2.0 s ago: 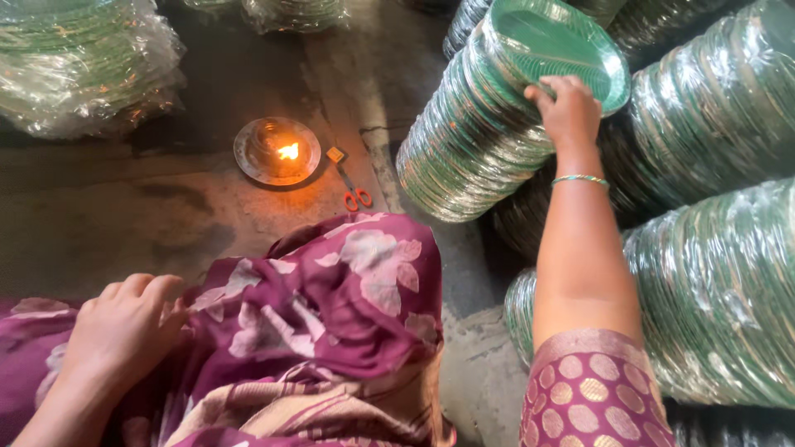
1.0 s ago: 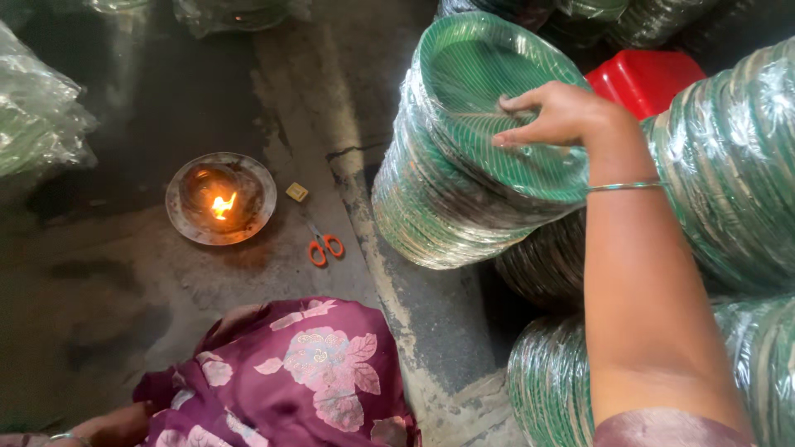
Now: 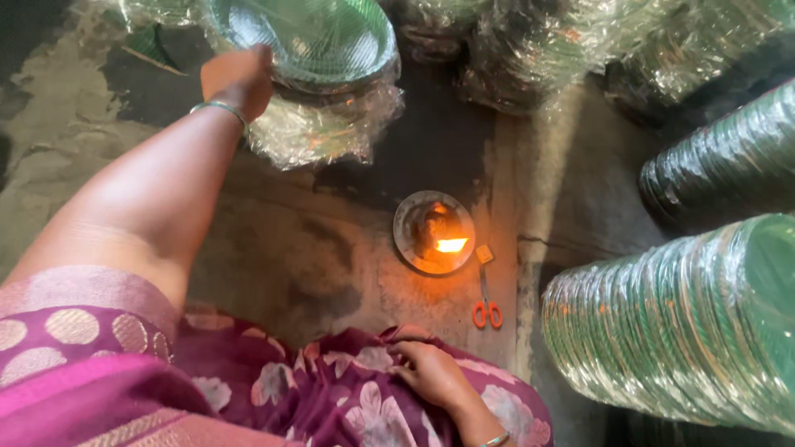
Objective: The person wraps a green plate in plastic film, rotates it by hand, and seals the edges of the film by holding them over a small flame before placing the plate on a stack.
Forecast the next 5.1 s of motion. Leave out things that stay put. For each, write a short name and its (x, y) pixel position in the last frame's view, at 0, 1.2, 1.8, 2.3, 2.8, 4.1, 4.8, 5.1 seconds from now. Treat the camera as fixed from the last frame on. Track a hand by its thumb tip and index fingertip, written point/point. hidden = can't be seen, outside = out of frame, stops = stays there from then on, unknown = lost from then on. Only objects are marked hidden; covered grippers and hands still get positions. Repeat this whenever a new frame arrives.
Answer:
plastic-wrapped green plate pack: (304, 37) (244, 224) (267, 216) (268, 215) (254, 416) (359, 273) (384, 301) (361, 287)
left hand: (270, 66)/(263, 47) (136, 204)/(161, 193) (180, 239)/(139, 233) (225, 257)/(236, 255) (99, 302)/(84, 304) (333, 193)/(327, 198) (298, 202)/(295, 210) (224, 172)/(241, 185)
right hand: (394, 370)/(390, 351) (398, 260)/(400, 255) (334, 251)/(383, 233) (357, 268)/(353, 274) (486, 321)/(483, 311) (424, 237)/(439, 240) (298, 230)/(302, 214) (341, 224)/(341, 217)

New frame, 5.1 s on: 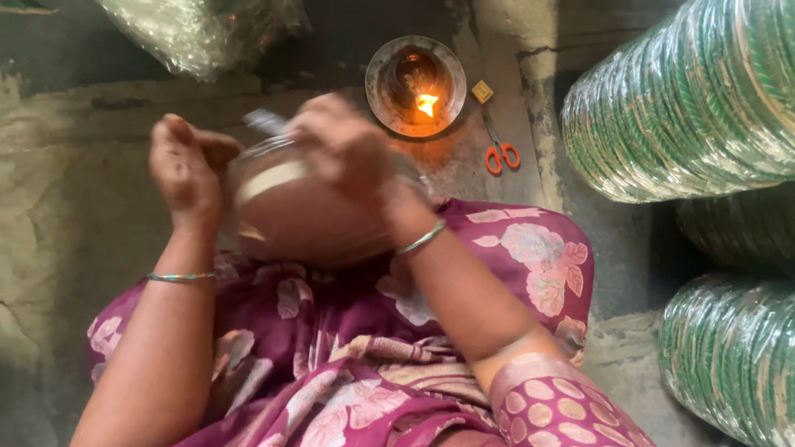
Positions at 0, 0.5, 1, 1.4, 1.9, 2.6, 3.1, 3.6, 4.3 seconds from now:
plastic-wrapped green plate pack: (317, 202) (346, 189) (271, 145) (276, 168) (323, 291) stops
left hand: (160, 131)/(191, 140) (299, 203)/(267, 178) (258, 188)/(212, 130) (259, 231)/(247, 176) (245, 308)/(218, 297) (230, 342)/(194, 328) (239, 354)/(216, 341) (214, 346)/(199, 331) (209, 334)/(196, 320)
right hand: (306, 144)/(302, 135) (429, 129)/(430, 133) (394, 168)/(384, 139) (378, 201)/(379, 200) (422, 272)/(430, 265) (404, 231)/(398, 215) (433, 268)/(422, 251) (424, 253)/(423, 237) (411, 276)/(412, 266)

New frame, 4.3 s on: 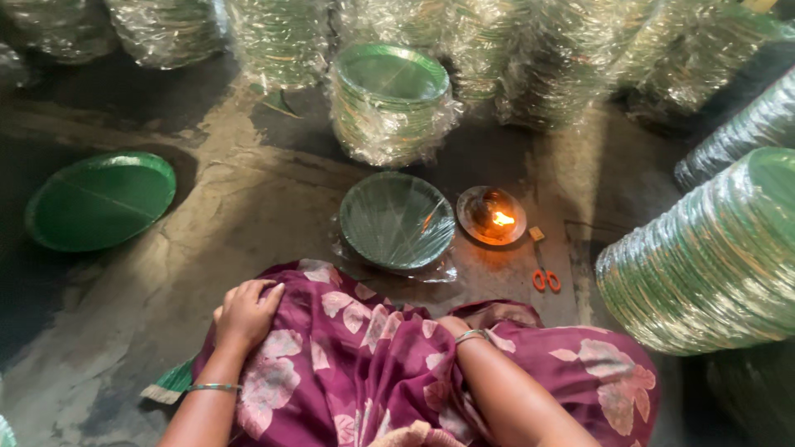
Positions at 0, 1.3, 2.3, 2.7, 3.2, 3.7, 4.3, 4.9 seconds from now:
plastic-wrapped green plate pack: (396, 221) (396, 221) (396, 221) (396, 221) (372, 203) (374, 209) (430, 102) (398, 232)
left hand: (281, 292)/(272, 285) (271, 289)/(262, 284) (275, 283)/(265, 280) (290, 252)/(276, 246) (310, 262)/(308, 267) (309, 271)/(304, 267) (346, 154)/(347, 152) (339, 224)/(335, 225)
right hand: (421, 341)/(423, 337) (408, 325)/(407, 325) (431, 346)/(433, 337) (416, 278)/(424, 272) (413, 300)/(416, 304) (421, 296)/(421, 303) (462, 208)/(455, 207) (443, 242)/(443, 237)

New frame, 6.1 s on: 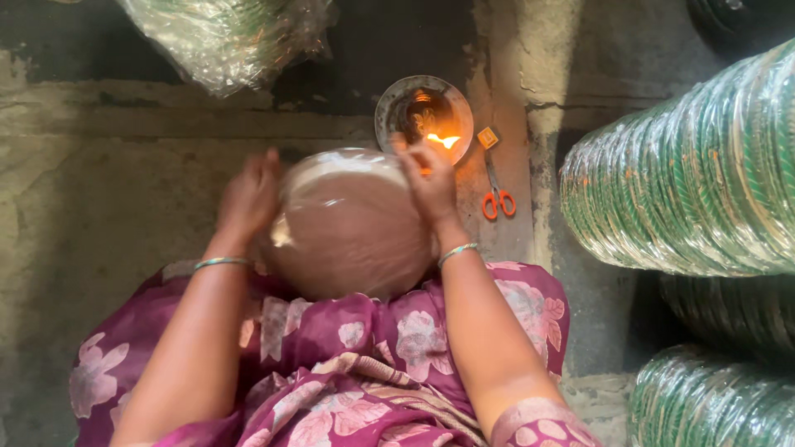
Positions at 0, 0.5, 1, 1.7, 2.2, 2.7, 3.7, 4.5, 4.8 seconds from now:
plastic-wrapped green plate pack: (352, 223) (324, 203) (496, 87) outside outside outside outside outside hidden
plastic-wrapped green plate pack: outside outside outside outside hidden hidden outside (244, 205) (261, 186)
left hand: (273, 155)/(269, 167) (261, 175)/(248, 169) (306, 239)/(284, 199) (378, 267)/(382, 274) (364, 281)/(369, 277) (352, 286)/(351, 284) outside outside (34, 42)/(70, 16)
right hand: (402, 156)/(403, 160) (410, 170)/(407, 161) (502, 217)/(512, 239) (678, 229)/(713, 217) (524, 295)/(528, 287) (507, 294)/(510, 289) (486, 292)/(491, 289) (454, 164)/(430, 135) (449, 104)/(444, 103)

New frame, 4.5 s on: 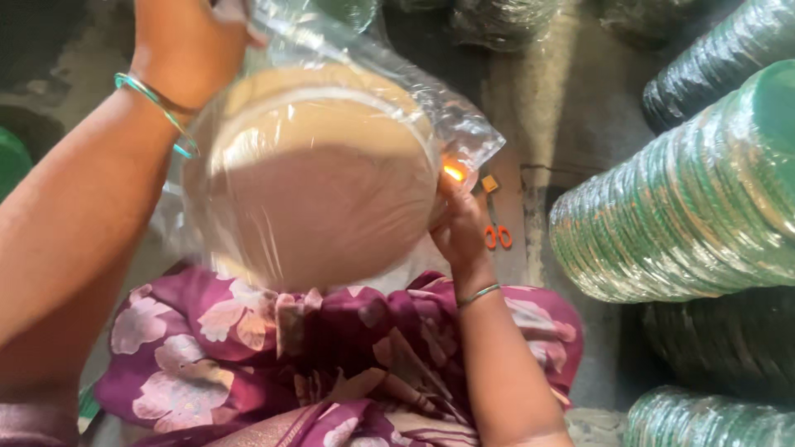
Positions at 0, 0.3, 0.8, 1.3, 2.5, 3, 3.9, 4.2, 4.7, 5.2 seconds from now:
plastic-wrapped green plate pack: (313, 176) (315, 175) (331, 180) (319, 178) (363, 196) (363, 217) (392, 200) (367, 219) (360, 184) (331, 182)
left hand: outside/(245, 15) (199, 69)/(225, 57) (259, 256)/(254, 256) (279, 241)/(278, 245) (306, 158)/(303, 161) (313, 170)/(312, 174) (276, 181)/(281, 188) (312, 228)/(290, 212) (292, 209)/(277, 177) (258, 245)/(252, 196)
right hand: (454, 180)/(437, 161) (452, 140)/(448, 140) (403, 244)/(411, 233) (382, 244)/(381, 246) (402, 190)/(405, 191) (414, 197)/(424, 189) (422, 169)/(418, 171) (424, 194)/(422, 197) (396, 210)/(401, 202) (373, 252)/(377, 238)

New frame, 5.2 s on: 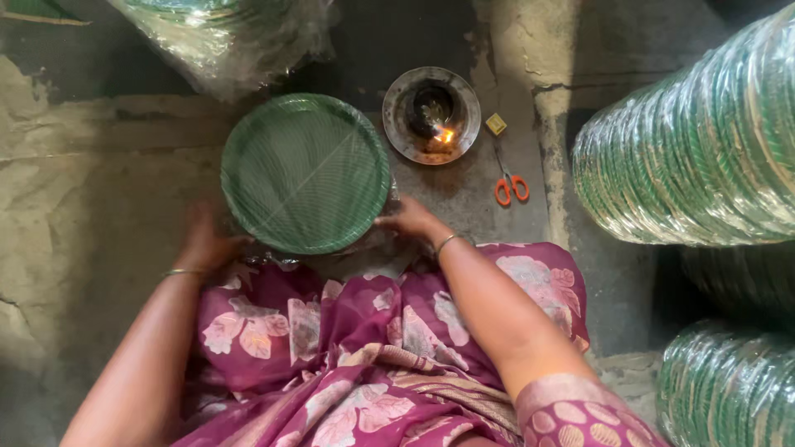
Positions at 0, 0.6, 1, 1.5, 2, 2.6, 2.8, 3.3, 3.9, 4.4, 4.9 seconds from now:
plastic-wrapped green plate pack: (306, 174) (318, 219) (295, 138) (354, 204) (317, 205) (364, 208) (369, 212) (332, 201) outside outside hidden
left hand: (247, 238)/(225, 186) (109, 241)/(118, 219) (164, 123)/(170, 122) (269, 163)/(266, 162) (217, 139)/(221, 144) (278, 156)/(277, 178) (311, 230)/(303, 238) (293, 199)/(236, 147) (287, 231)/(268, 193) (293, 246)/(282, 217) (322, 240)/(305, 209)
right hand: (376, 220)/(378, 201) (503, 177)/(489, 168) (427, 152)/(414, 166) (417, 146)/(418, 142) (387, 179)/(390, 161) (418, 130)/(416, 135) (430, 147)/(427, 150) (393, 171)/(378, 162) outside outside outside

